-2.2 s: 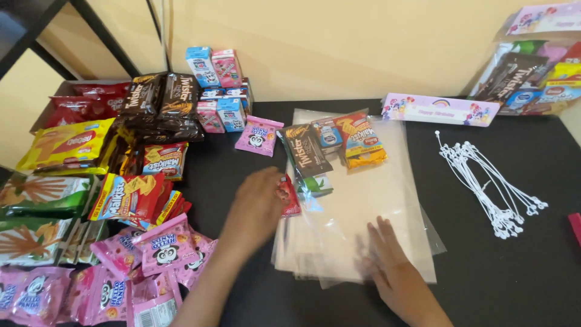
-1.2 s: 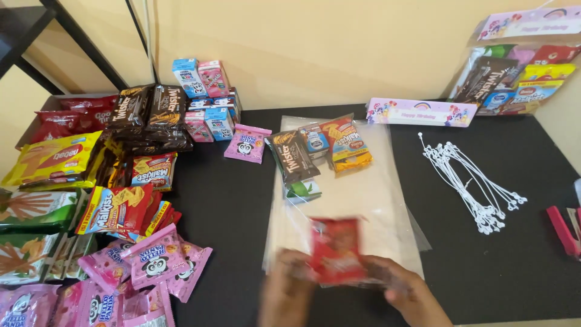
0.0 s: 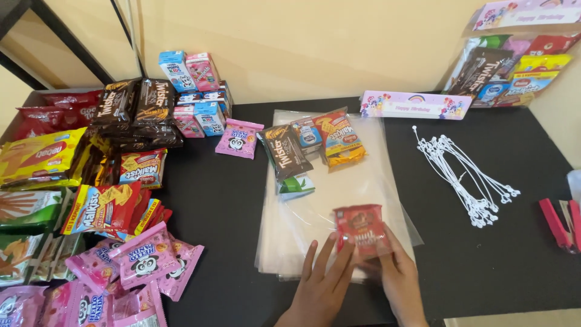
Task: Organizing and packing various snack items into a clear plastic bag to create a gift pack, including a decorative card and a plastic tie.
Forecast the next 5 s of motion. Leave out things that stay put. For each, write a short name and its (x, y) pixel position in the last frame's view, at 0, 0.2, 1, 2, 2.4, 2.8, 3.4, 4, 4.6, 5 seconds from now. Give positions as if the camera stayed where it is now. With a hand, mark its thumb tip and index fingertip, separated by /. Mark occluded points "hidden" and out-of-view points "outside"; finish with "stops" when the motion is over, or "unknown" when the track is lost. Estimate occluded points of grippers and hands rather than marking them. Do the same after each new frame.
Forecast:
red Good Time cookie packet: (360, 231) (358, 211) (351, 193) (341, 186) (346, 177) (353, 173) (355, 175) (353, 173) stops
left hand: (347, 269)/(357, 254) (347, 271)/(356, 256) (343, 270)/(354, 259) (341, 278)/(353, 259) (339, 276)/(352, 259) (344, 281)/(352, 260) (348, 283)/(354, 261) (346, 279)/(356, 262) (355, 284)/(359, 262) (351, 281)/(358, 263)
right hand: (380, 240)/(381, 224) (360, 230)/(380, 206) (336, 204)/(349, 184) (336, 203)/(332, 182) (335, 186)/(335, 170) (337, 177)/(342, 165) (330, 183)/(348, 162) (333, 177)/(350, 162) (335, 179)/(348, 161) (337, 175)/(349, 164)

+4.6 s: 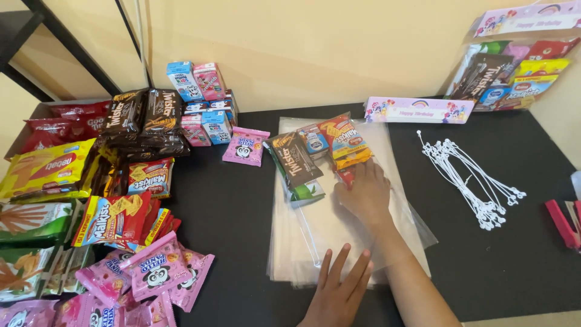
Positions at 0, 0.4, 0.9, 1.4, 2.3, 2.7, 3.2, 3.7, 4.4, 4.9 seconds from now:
left hand: (369, 288)/(373, 265) (365, 285)/(371, 266) (366, 288)/(371, 266) (369, 288)/(373, 268) (370, 283)/(377, 263) (367, 282)/(378, 263) (364, 280)/(375, 264) (368, 288)/(375, 266) (381, 297)/(377, 265) (384, 305)/(376, 266)
right hand: (343, 183)/(356, 165) (345, 179)/(357, 168) (345, 174)/(357, 164) (341, 204)/(342, 186) (349, 175)/(361, 160) (346, 170)/(353, 163) (346, 169)/(354, 159) (344, 167)/(361, 155) (340, 190)/(349, 166) (350, 190)/(347, 167)

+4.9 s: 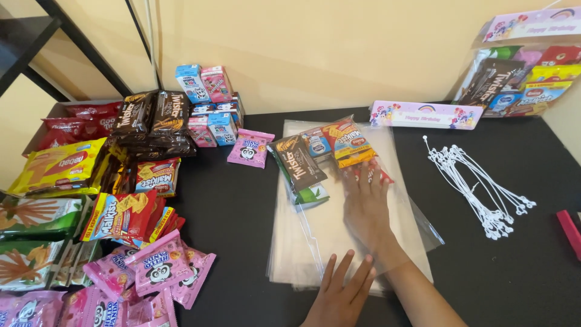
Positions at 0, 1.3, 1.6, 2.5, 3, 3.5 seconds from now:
left hand: (381, 311)/(375, 271) (369, 293)/(373, 271) (376, 301)/(374, 272) (364, 290)/(373, 271) (325, 238)/(333, 227) (247, 156)/(231, 153)
right hand: (352, 193)/(350, 170) (341, 191)/(359, 169) (341, 191)/(359, 167) (336, 206)/(344, 178) (367, 250)/(367, 217) (402, 269)/(396, 261)

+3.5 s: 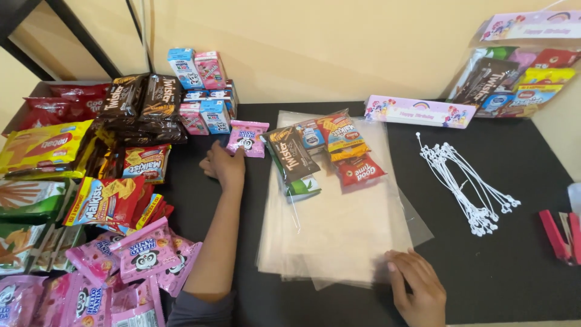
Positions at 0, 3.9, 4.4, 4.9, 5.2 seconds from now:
pink Hello Panda packet: (247, 139) (417, 270) (412, 267) (391, 313) (390, 272)
right hand: (392, 266)/(386, 258) (430, 286)/(444, 249) (421, 285)/(437, 246) (403, 325)/(390, 282) (400, 284)/(397, 253)

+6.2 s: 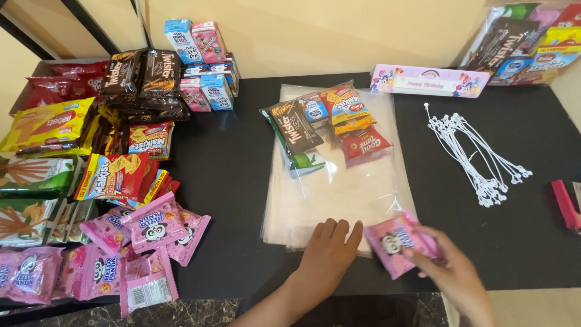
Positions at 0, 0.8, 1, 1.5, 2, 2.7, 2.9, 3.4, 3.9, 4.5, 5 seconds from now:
pink Hello Panda packet: (399, 243) (400, 261) (390, 235) (351, 189) (343, 177) (340, 181) (337, 179) (340, 173) (336, 169) (334, 168) (329, 159)
left hand: (355, 246)/(358, 224) (327, 240)/(349, 231) (349, 242)/(350, 237) (345, 242)/(346, 248) (346, 245)/(345, 251) stops
right hand: (407, 257)/(409, 228) (416, 270)/(406, 238) (405, 248)/(402, 222) (359, 205)/(371, 182) (352, 188)/(356, 173) (327, 195)/(337, 167) (326, 195)/(333, 167) (336, 186)/(339, 161) (331, 184)/(337, 159) (328, 182)/(334, 155) (319, 169)/(331, 148)

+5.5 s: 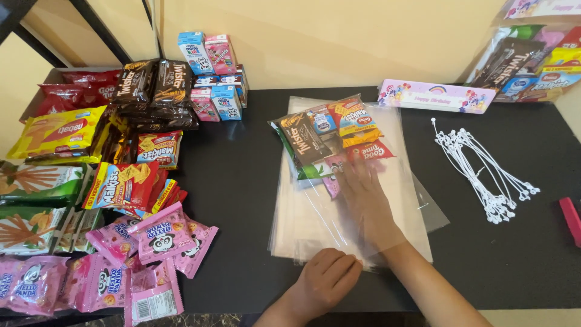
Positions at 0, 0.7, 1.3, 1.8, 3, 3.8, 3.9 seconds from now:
pink Hello Panda packet: (337, 174) (335, 157) (334, 154) (332, 153) (332, 149) stops
right hand: (345, 195)/(333, 170) (331, 175)/(325, 153) (341, 171)/(336, 150) (338, 175)/(339, 160) (335, 171)/(325, 152) (319, 177)/(318, 152) (316, 177)/(317, 152)

